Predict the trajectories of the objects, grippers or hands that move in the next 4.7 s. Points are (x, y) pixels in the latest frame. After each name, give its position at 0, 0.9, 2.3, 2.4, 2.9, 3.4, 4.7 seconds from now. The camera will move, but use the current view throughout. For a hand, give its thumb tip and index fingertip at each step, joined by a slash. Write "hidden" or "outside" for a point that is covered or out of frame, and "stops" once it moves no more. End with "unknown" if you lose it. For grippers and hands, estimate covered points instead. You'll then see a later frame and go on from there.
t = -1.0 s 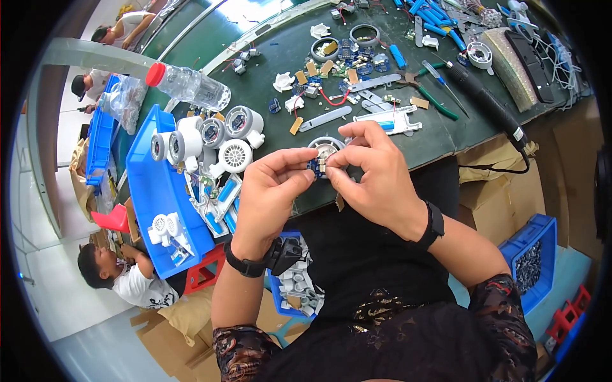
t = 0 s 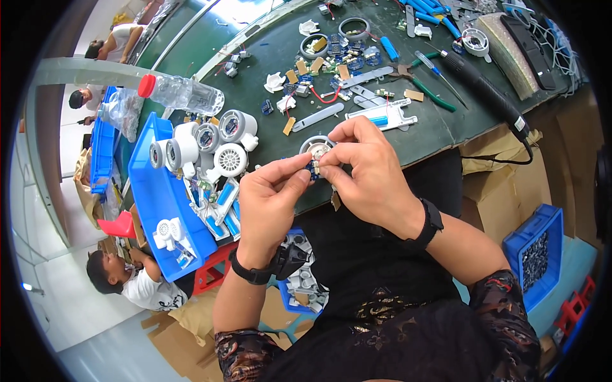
white and grey mini fan head: (318, 153) (323, 153) (331, 170) (334, 169) (340, 165) stops
small blue display circuit board: (312, 169) (319, 172) (329, 163) (333, 162) stops
small green wired circuit board: (336, 200) hidden (359, 208) (362, 209) (366, 205) stops
left hand: (307, 173)/(308, 156) (312, 181)/(306, 154) (323, 164)/(319, 161) (332, 165)/(324, 161) (319, 155)/(331, 159) (314, 154)/(327, 143) (313, 156)/(327, 150)
right hand: (327, 168)/(327, 161) (339, 193)/(325, 149) (361, 217)/(356, 209) (362, 217)/(357, 209) (365, 214)/(361, 204) (366, 213)/(363, 203) (366, 215)/(367, 205)

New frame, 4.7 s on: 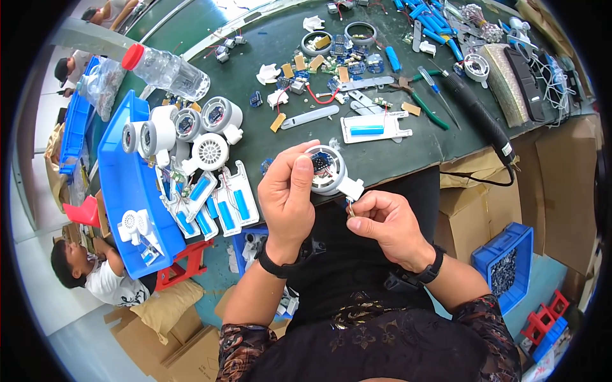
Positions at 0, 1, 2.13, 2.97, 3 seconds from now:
white and grey mini fan head: (324, 170) (318, 165) (311, 172) stops
small blue display circuit board: (322, 161) (311, 155) (310, 166) stops
small green wired circuit board: (351, 210) (350, 214) (356, 198) stops
left hand: (302, 157)/(315, 152) (291, 150)/(306, 141) (297, 165)/(298, 163) (338, 200)/(346, 194) (340, 198)/(348, 192)
right hand: (350, 223)/(351, 213) (350, 233)/(346, 209) (365, 199)/(352, 199) (358, 206)/(351, 204) (357, 208)/(351, 204)

